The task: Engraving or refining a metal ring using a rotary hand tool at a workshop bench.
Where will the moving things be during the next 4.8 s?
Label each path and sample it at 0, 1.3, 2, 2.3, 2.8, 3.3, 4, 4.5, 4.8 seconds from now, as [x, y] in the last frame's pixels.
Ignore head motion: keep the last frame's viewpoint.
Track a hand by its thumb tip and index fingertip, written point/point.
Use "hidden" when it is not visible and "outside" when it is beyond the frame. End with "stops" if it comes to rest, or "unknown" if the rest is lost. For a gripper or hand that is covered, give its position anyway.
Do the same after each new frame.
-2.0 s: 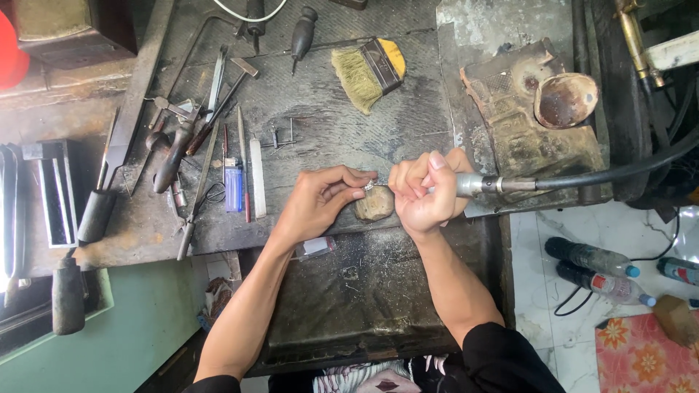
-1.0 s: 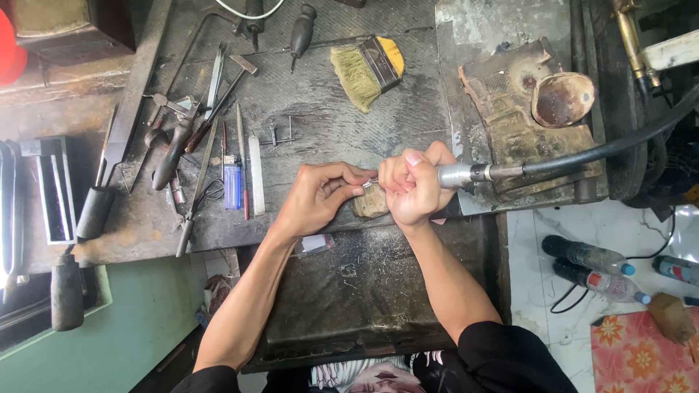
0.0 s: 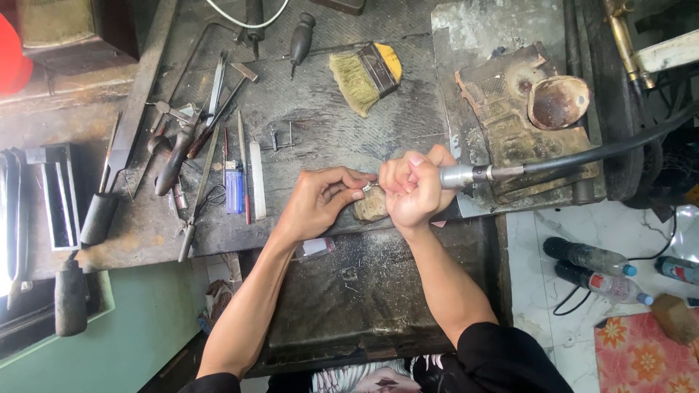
small silver ring: [367, 188] [365, 187] [366, 186] [365, 185] [365, 186] [364, 182] [361, 181] [351, 172] [346, 170]
silver rotary handpiece with black flexible shaft: [458, 176] [448, 180] [449, 175] [446, 175] [448, 173] [476, 175] [488, 177] [511, 180] [518, 179]
left hand: [363, 195]/[360, 194] [362, 192]/[360, 193] [361, 192]/[359, 193] [360, 192]/[359, 191] [360, 191]/[359, 191] [358, 190]/[361, 184] [357, 191]/[356, 163] [342, 170]/[346, 153] [337, 166]/[344, 155]
right hand: [414, 156]/[422, 182] [402, 161]/[414, 185] [401, 157]/[415, 182] [398, 158]/[412, 182] [401, 157]/[415, 181] [431, 156]/[441, 178] [443, 158]/[452, 181] [476, 160]/[476, 190] [481, 159]/[481, 189]

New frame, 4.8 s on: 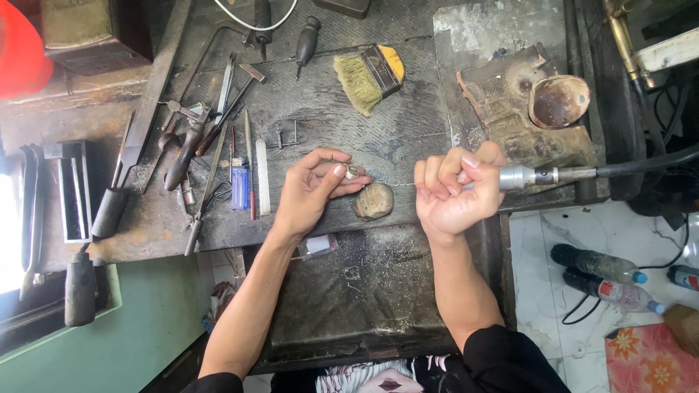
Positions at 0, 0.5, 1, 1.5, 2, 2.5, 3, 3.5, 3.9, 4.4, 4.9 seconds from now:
small silver ring: [349, 172] [328, 182] [327, 180] [327, 180] [327, 180] [327, 180] [327, 180] [327, 180] [327, 180] [347, 180] [370, 183]
silver rotary handpiece with black flexible shaft: [514, 177] [522, 177] [529, 178] [530, 174] [528, 173] [515, 173] [482, 184] [477, 183] [493, 178] [489, 174] [465, 174]
white wax stick: [263, 178] [263, 178] [263, 178] [263, 178] [263, 178] [262, 171] [358, 203] [358, 207] [279, 170] [263, 176] [263, 176]
left hand: [340, 167]/[346, 157] [335, 190]/[337, 173] [375, 279]/[384, 259] [353, 289]/[382, 268] [314, 217]/[330, 204] [266, 182]/[253, 166] [358, 211]/[357, 192] [357, 216]/[359, 196] [284, 182]/[273, 167] [354, 188]/[357, 167] [364, 189]/[369, 178]
right hand: [477, 157]/[479, 187] [481, 154]/[487, 178] [484, 158]/[488, 174] [485, 154]/[490, 171] [487, 151]/[493, 173] [477, 155]/[477, 186] [433, 174]/[446, 191] [431, 173]/[443, 189] [449, 163]/[459, 183] [452, 153]/[454, 188] [420, 157]/[433, 178]

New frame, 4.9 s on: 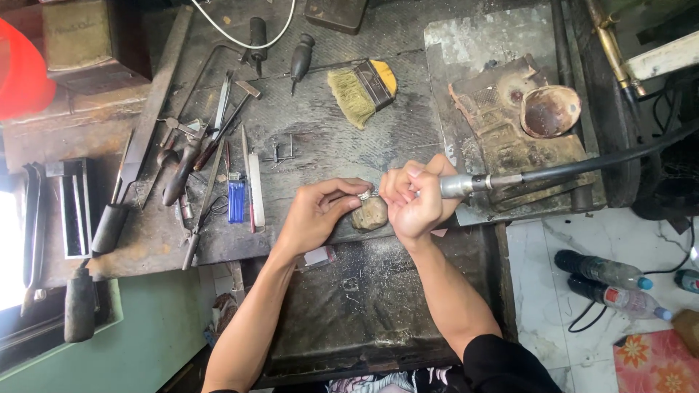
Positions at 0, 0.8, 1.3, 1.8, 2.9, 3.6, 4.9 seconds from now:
silver rotary handpiece with black flexible shaft: [457, 186] [454, 191] [454, 190] [448, 190] [461, 192] [469, 192] [466, 183]
right hand: [412, 169]/[425, 191] [410, 172]/[421, 193] [410, 174]/[424, 195] [400, 175]/[416, 194] [416, 176]/[428, 194] [427, 175]/[436, 195] [434, 153]/[431, 184]

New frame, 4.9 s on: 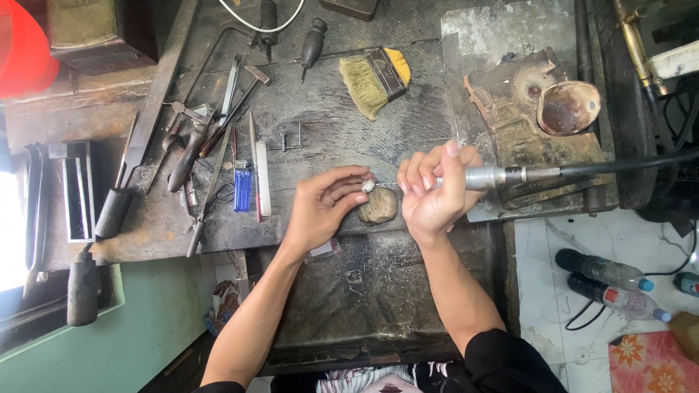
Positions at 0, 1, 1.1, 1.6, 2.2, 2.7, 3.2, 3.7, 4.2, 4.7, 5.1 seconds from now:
silver rotary handpiece with black flexible shaft: [484, 177] [481, 184] [478, 184] [473, 185] [471, 188] [468, 189] [465, 187] [459, 188] [458, 185] stops
left hand: [368, 198]/[367, 169] [365, 198]/[371, 171] [364, 198]/[371, 172] [365, 199]/[372, 184] [364, 197]/[368, 186] [364, 197]/[369, 188] stops
right hand: [452, 144]/[446, 176] [467, 153]/[447, 181] [461, 151]/[444, 181] [447, 152]/[440, 182] [440, 154]/[439, 184] [436, 156]/[437, 184] [432, 156]/[433, 183] [416, 164]/[427, 189] [412, 165]/[425, 188] [408, 165]/[422, 186] [406, 166]/[421, 187]

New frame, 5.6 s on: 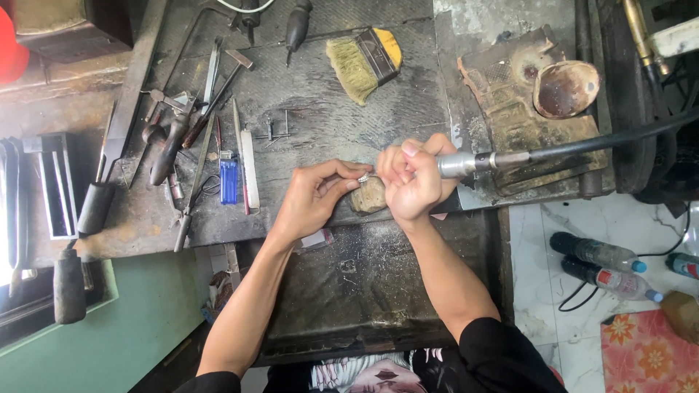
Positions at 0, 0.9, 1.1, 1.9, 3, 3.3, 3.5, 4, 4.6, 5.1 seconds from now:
silver rotary handpiece with black flexible shaft: [457, 165] [464, 175] [462, 174] [458, 186] [450, 175] [448, 174] [446, 173] [448, 171] [461, 173] [448, 173]
right hand: [408, 147]/[419, 171] [430, 147]/[434, 172] [423, 150]/[431, 174] [418, 164]/[427, 184] [398, 162]/[417, 179] [396, 161]/[414, 178] [392, 160]/[410, 179] [397, 157]/[414, 175] [409, 156]/[424, 173] [397, 157]/[413, 177]

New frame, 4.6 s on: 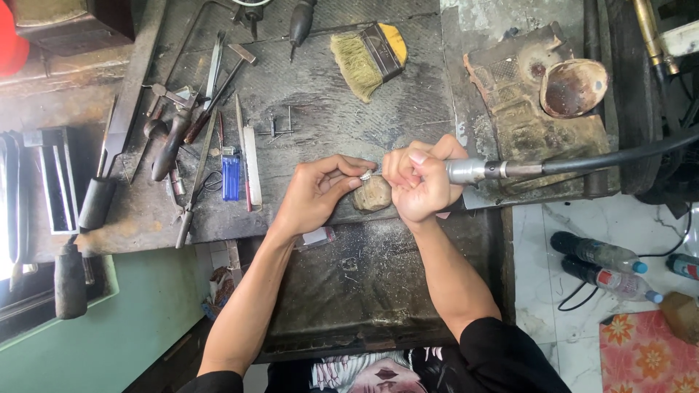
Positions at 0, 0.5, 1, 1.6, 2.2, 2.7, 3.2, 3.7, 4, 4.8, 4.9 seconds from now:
small silver ring: [366, 176] [367, 176] [369, 177] [367, 178] [369, 177] [366, 174] [365, 172] [354, 161] [349, 166] [350, 172] [351, 172]
silver rotary handpiece with black flexible shaft: [466, 171] [454, 172] [449, 172] [448, 172] [452, 170] [484, 166] [500, 161] [519, 160] [521, 158] [524, 159] [517, 159]
left hand: [359, 181]/[363, 177] [363, 182]/[365, 179] [363, 182]/[363, 182] [363, 181]/[364, 180] [363, 182]/[364, 180] [361, 181]/[363, 177] [360, 181]/[363, 165] [345, 166]/[347, 154] [338, 159]/[343, 156] [340, 159]/[345, 162] [342, 164]/[346, 163]
right hand: [414, 153]/[429, 171] [402, 154]/[418, 175] [398, 155]/[414, 173] [395, 156]/[413, 174] [400, 154]/[418, 171] [432, 149]/[446, 166] [452, 143]/[463, 163] [480, 137]/[478, 174] [484, 137]/[479, 177] [486, 138]/[483, 177] [479, 137]/[476, 173]

